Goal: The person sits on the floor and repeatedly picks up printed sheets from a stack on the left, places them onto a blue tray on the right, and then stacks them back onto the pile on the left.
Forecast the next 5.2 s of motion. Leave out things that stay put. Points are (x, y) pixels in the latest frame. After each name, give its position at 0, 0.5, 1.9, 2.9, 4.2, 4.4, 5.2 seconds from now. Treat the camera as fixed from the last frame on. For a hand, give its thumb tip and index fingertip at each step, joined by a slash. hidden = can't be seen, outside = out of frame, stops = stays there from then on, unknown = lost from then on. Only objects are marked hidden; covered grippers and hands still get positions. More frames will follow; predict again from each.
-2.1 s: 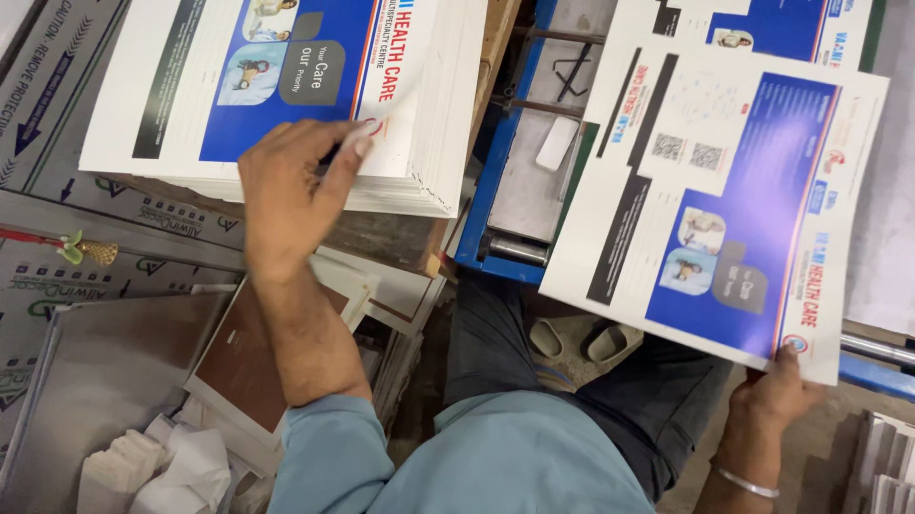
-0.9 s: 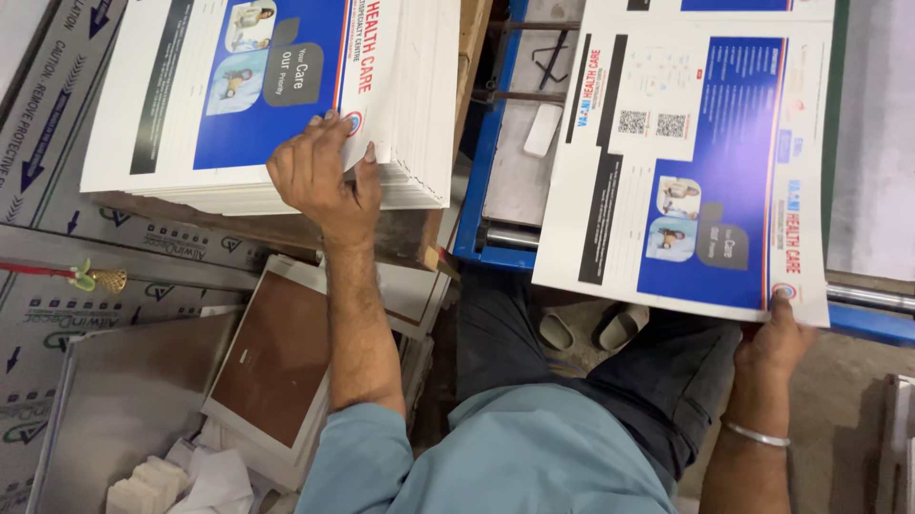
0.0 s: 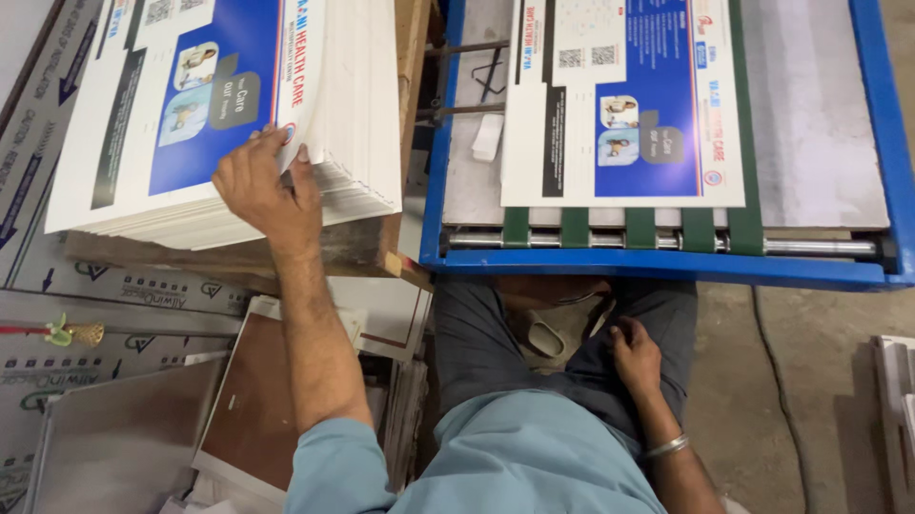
printed health care sheet: (193, 93) (207, 46) (620, 135) (617, 103) (549, 29) (549, 29) hidden
printed health care sheet: hidden (299, 77) (299, 77) (178, 105) (351, 107) (449, 97) (621, 125)
printed health care sheet: hidden hidden hidden hidden (93, 129) (93, 129) (173, 114)
left hand: (302, 140)/(282, 127) (237, 145)/(227, 122) (468, 274)/(465, 266) (294, 155)/(280, 131) (508, 261)/(492, 198) (462, 287)/(435, 226) (290, 168)/(273, 142)
right hand: (615, 326)/(623, 316) (615, 319)/(613, 312) (714, 243)/(728, 225) (717, 203)/(717, 193) (538, 203)/(531, 183) (619, 178)/(625, 153) (744, 235)/(760, 214)

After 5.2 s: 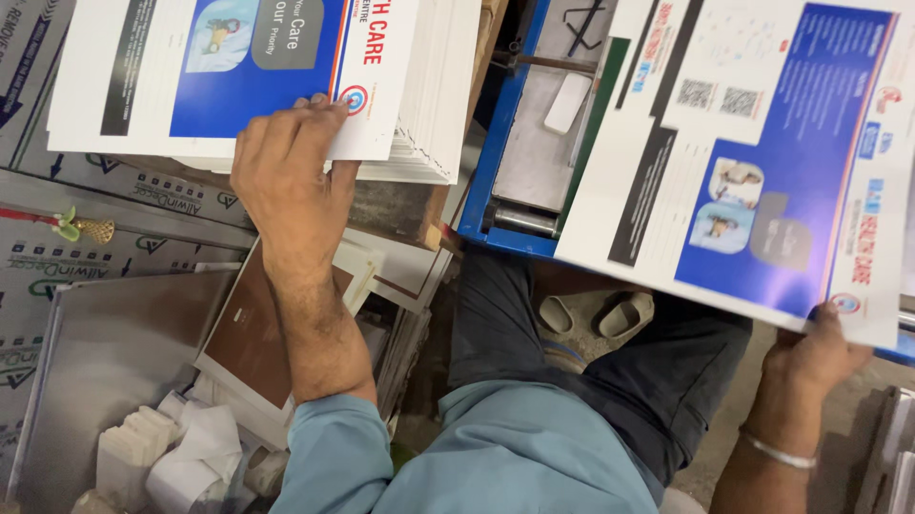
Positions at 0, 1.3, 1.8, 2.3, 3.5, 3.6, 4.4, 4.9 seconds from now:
printed health care sheet: (736, 150) (740, 112) (775, 70) (775, 70) (775, 70) (775, 70) hidden hidden
printed health care sheet: (232, 57) (235, 64) (284, 72) (465, 127) (712, 202) (713, 203) (710, 138) (711, 96)
printed health care sheet: hidden hidden (64, 72) (64, 72) (220, 44) (221, 46) (222, 53) (225, 62)
left hand: (354, 138)/(342, 108) (340, 138)/(337, 121) (381, 160)/(379, 103) (569, 382)/(574, 282) (363, 111)/(337, 89) (361, 115)/(337, 90) (379, 126)/(342, 94) (352, 137)/(332, 85)
right hand: (830, 299)/(855, 280) (819, 264)/(813, 252) (720, 253)/(706, 228) (668, 203)/(672, 167) (788, 362)/(798, 341) (785, 367)/(795, 346) (812, 284)/(807, 268) (788, 297)/(779, 287)

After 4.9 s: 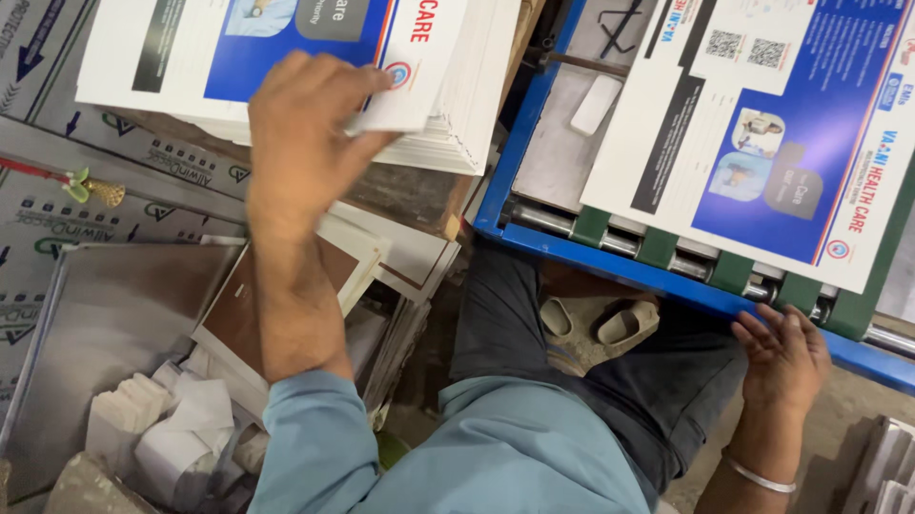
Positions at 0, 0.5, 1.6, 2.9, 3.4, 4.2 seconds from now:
printed health care sheet: (272, 40) (438, 96) (746, 159) (755, 147) (823, 90) (823, 90)
printed health care sheet: hidden (150, 46) (274, 35) (268, 29) (269, 26) (605, 112)
left hand: (389, 124)/(378, 71) (594, 265)/(607, 193) (404, 121)/(382, 72) (404, 131)/(376, 76) (373, 109)/(366, 59) (540, 272)/(523, 193)
right hand: (796, 316)/(788, 306) (659, 234)/(643, 193) (832, 320)/(856, 298) (830, 310)/(820, 297) (779, 307)/(775, 295) (747, 226)/(760, 196)

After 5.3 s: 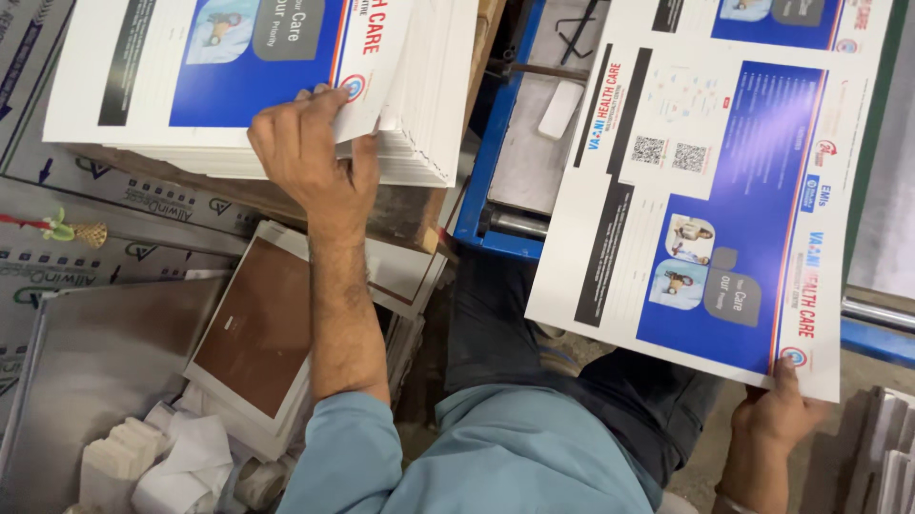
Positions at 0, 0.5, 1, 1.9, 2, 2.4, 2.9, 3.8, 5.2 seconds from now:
printed health care sheet: (701, 211) (708, 190) (706, 149) (722, 98) (722, 98) (722, 98) (722, 98) (722, 98) hidden
printed health care sheet: (226, 54) (228, 54) (226, 65) (267, 77) (351, 91) (529, 130) (723, 140) (702, 196) (641, 170)
printed health care sheet: hidden hidden hidden (58, 95) (58, 95) (58, 95) (197, 86) (226, 56) (249, 126)
left hand: (372, 123)/(340, 91) (375, 127)/(342, 94) (376, 132)/(342, 96) (389, 154)/(384, 100) (496, 218)/(490, 154) (541, 352)/(530, 267) (375, 142)/(347, 84) (380, 125)/(350, 83) (388, 102)/(352, 47)
right hand: (785, 356)/(808, 335) (795, 332)/(810, 313) (803, 278)/(802, 264) (668, 252)/(651, 220) (627, 255)/(605, 210) (712, 208)/(719, 174) (850, 286)/(856, 271) (794, 347)/(810, 326) (714, 235)/(702, 225)

